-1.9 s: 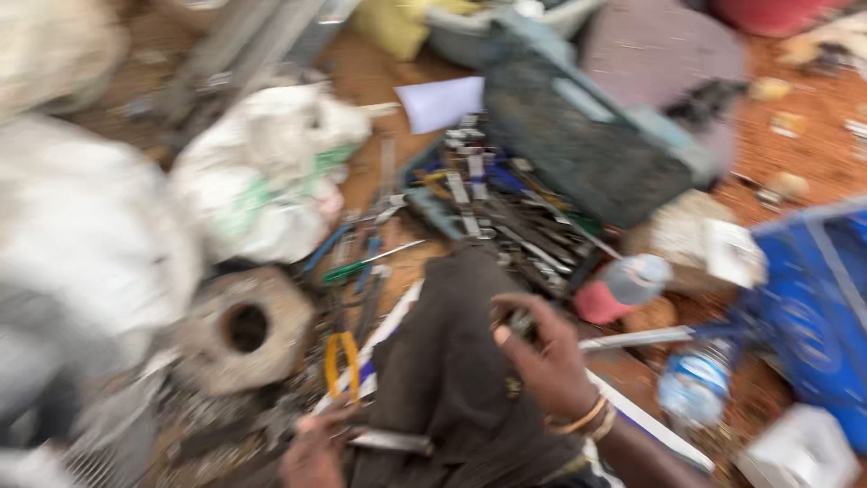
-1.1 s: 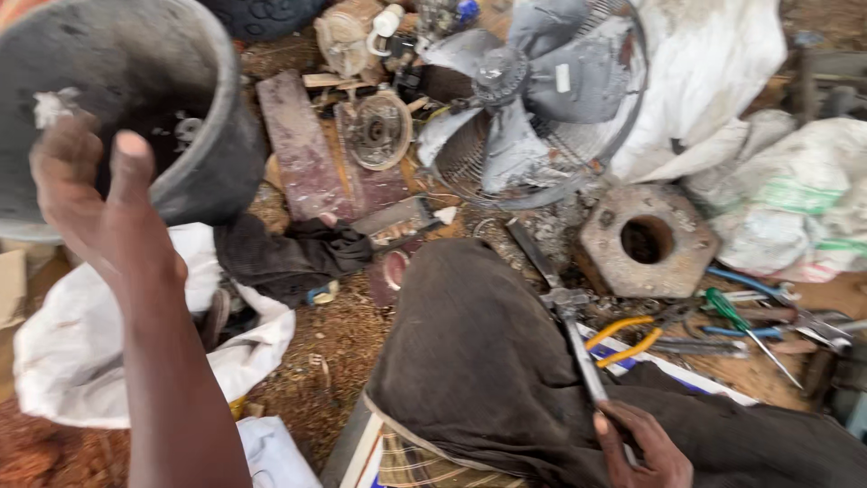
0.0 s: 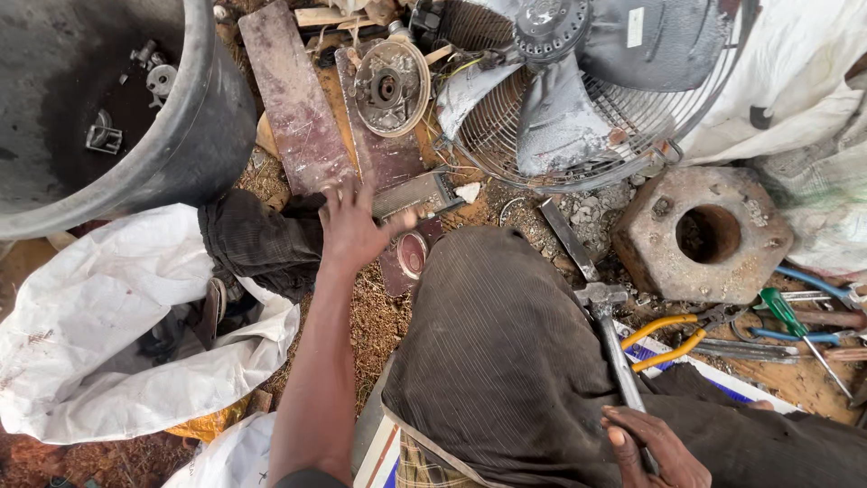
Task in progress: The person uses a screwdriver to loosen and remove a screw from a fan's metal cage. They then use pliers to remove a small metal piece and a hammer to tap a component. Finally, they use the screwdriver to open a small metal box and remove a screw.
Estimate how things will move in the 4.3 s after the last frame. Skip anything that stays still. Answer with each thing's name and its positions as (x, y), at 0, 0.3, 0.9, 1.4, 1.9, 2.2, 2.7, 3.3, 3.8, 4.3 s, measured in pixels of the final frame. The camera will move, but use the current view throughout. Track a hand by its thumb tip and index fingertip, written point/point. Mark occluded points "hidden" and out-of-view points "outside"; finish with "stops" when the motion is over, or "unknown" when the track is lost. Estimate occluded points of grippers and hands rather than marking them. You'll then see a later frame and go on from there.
gray rectangular metal box: (413, 201) (413, 201) (413, 201) (413, 201) (413, 201) (413, 201) (413, 201) (413, 201) (389, 230) (666, 272)
steel-handled hammer: (619, 363) (618, 364) (621, 368) (629, 382) stops
small beige metal part: hidden hidden (421, 206) (672, 268) (710, 331) (700, 341) (644, 304) hidden hidden hidden
left hand: (399, 219)/(369, 177) (361, 275)/(343, 250) (445, 223)/(429, 202) (654, 276)/(672, 254) (714, 347)/(714, 312) (702, 345)/(697, 322) (643, 317)/(635, 299) (416, 220)/(385, 177) (396, 260)/(380, 225) (645, 292)/(641, 258)
right hand: (616, 424)/(616, 414) (614, 419)/(614, 410) (643, 425)/(646, 416) (683, 388)/(679, 378) (716, 357)/(738, 328) (708, 367)/(727, 347) (687, 360)/(694, 334) (668, 346)/(664, 334) (673, 349)/(666, 338) (694, 360)/(681, 343)

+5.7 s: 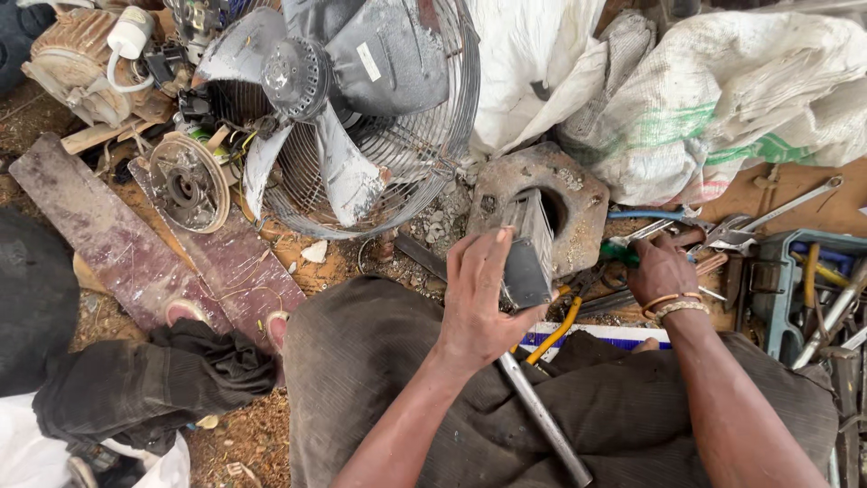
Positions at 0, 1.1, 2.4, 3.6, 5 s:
green-handled screwdriver: (626, 253) (806, 283) (731, 308) (730, 318) (812, 315)
gray rectangular metal box: (526, 252) (566, 252) (568, 258) (576, 249) (581, 261)
left hand: (548, 302)/(503, 234) (593, 301)/(608, 268) (585, 310)/(585, 255) (593, 306)/(599, 242) (593, 311)/(583, 214)
right hand: (631, 270)/(633, 246) outside/(855, 275) (801, 324)/(799, 323) (806, 333)/(833, 312) (825, 345)/(823, 291)

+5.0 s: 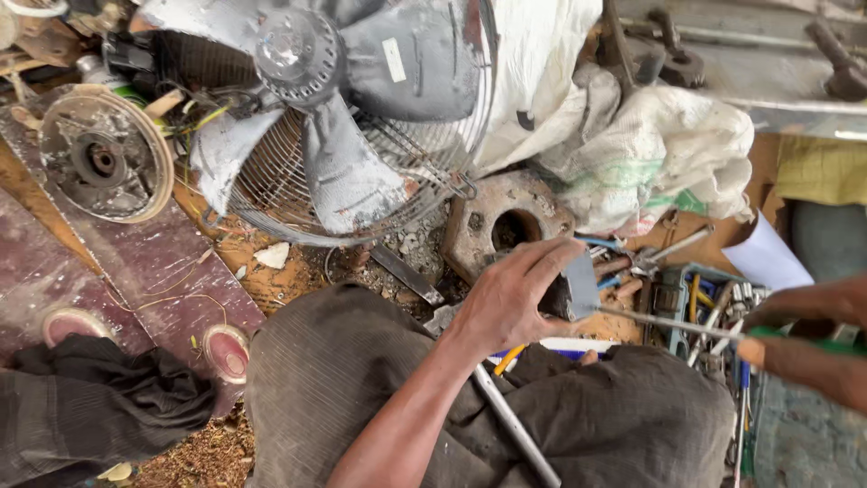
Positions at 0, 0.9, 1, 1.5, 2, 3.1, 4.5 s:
green-handled screwdriver: (742, 338) (733, 315) (740, 319) (727, 299) (733, 296) (748, 295) (726, 332)
left hand: (575, 330)/(579, 244) (577, 329)/(583, 244) (579, 323)/(593, 256) (579, 322)/(607, 295) (584, 320)/(604, 296) (595, 320)/(595, 299) (600, 286)/(606, 270)
right hand: (747, 360)/(741, 319) (753, 341)/(729, 302) (765, 350)/(745, 303) (764, 337)/(768, 303) (765, 339)/(763, 282) (664, 305)/(686, 283) (647, 323)/(669, 309)

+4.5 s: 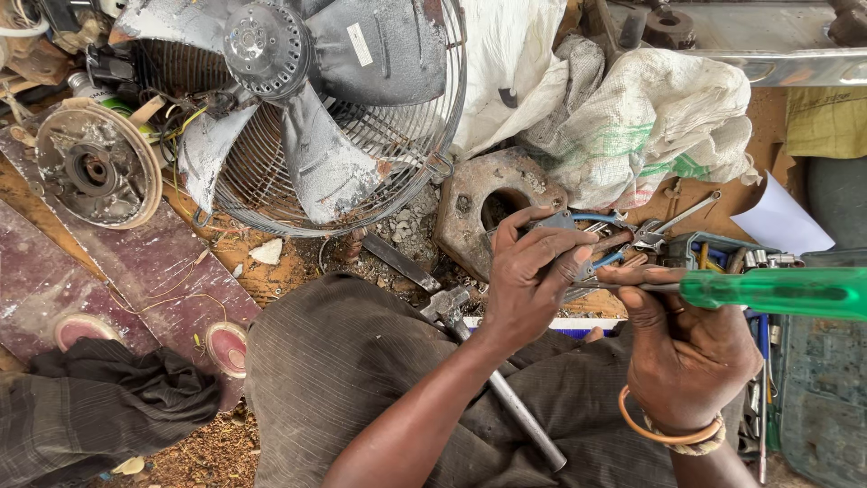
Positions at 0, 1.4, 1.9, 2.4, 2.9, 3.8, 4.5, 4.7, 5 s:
green-handled screwdriver: (711, 289) (710, 304) (703, 289) (727, 310) (748, 322) (749, 345) (751, 325) (732, 305) (731, 301)
left hand: (588, 256)/(592, 239) (590, 273)/(596, 257) (587, 272)/(596, 253) (549, 217)/(560, 212) (547, 204)/(556, 212) (545, 210)/(556, 216) (545, 212)/(556, 215) (543, 211)/(553, 212) (543, 209)/(552, 210)
right hand: (632, 287)/(652, 269) (779, 315)/(790, 270) (725, 271)/(750, 236) (761, 306)/(784, 262) (768, 331)/(760, 302) (763, 370)/(748, 322) (768, 344)/(746, 313) (786, 345)/(734, 301) (779, 331)/(747, 290)

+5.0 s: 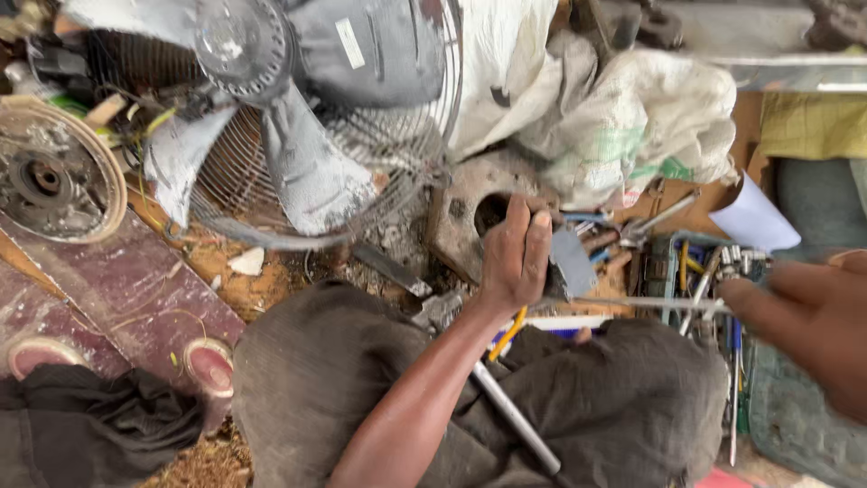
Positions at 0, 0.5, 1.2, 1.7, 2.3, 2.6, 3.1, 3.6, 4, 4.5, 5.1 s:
green-handled screwdriver: (718, 305) (732, 304) (722, 293) (710, 300) (708, 295) (728, 293) (726, 302) (731, 303) (571, 295) (643, 313) (617, 322)
gray rectangular metal box: (564, 262) (562, 261) (558, 259) (557, 259) (556, 260) (554, 259) (555, 259) (553, 260) (553, 256) (535, 254) (535, 254)
left hand: (541, 218)/(547, 216) (538, 216)/(545, 212) (533, 216)/(538, 210) (533, 218)/(536, 211) (532, 221)/(539, 214) (532, 218)/(538, 214) (533, 216)/(537, 212) (532, 217)/(535, 213) (533, 215)/(532, 213) (512, 237)/(523, 230) outside
right hand: (763, 335)/(733, 294) (762, 323)/(791, 285) (756, 333)/(777, 279) (740, 333)/(763, 277) (751, 324)/(752, 269) (691, 316)/(733, 258) (638, 304)/(669, 277) (653, 306)/(667, 282) (563, 305)/(579, 286) (593, 313)/(600, 292) (588, 327)/(587, 309)

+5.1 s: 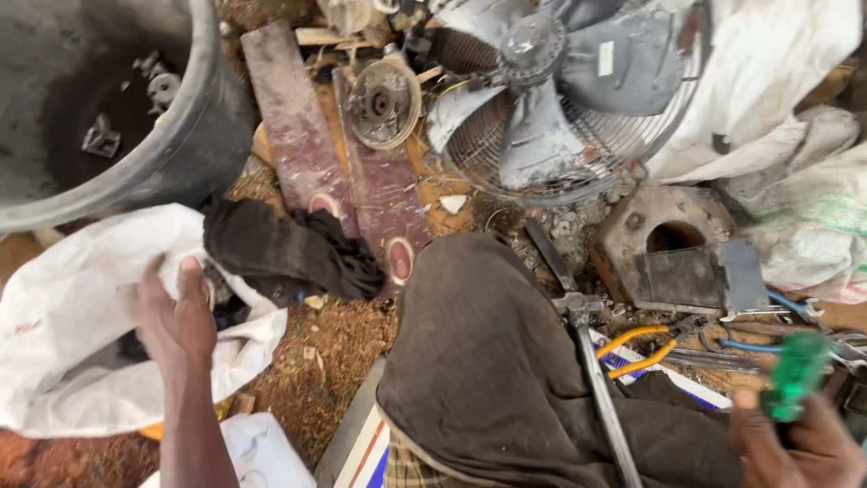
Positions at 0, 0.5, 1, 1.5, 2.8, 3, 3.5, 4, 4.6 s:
green-handled screwdriver: (786, 393) outside outside outside outside outside outside outside outside
gray rectangular metal box: (702, 278) (702, 278) (740, 313) (739, 312) (733, 318) (742, 327) (730, 332) (726, 352) (724, 336)
left hand: (194, 266)/(218, 268) (703, 299)/(699, 220) (754, 349)/(766, 264) (716, 326)/(798, 324) (726, 348)/(809, 326) (714, 334)/(798, 298) (712, 350)/(760, 297) (698, 364)/(759, 315) (702, 354)/(759, 302)
right hand: (745, 381)/(750, 367) outside outside outside outside outside outside outside outside

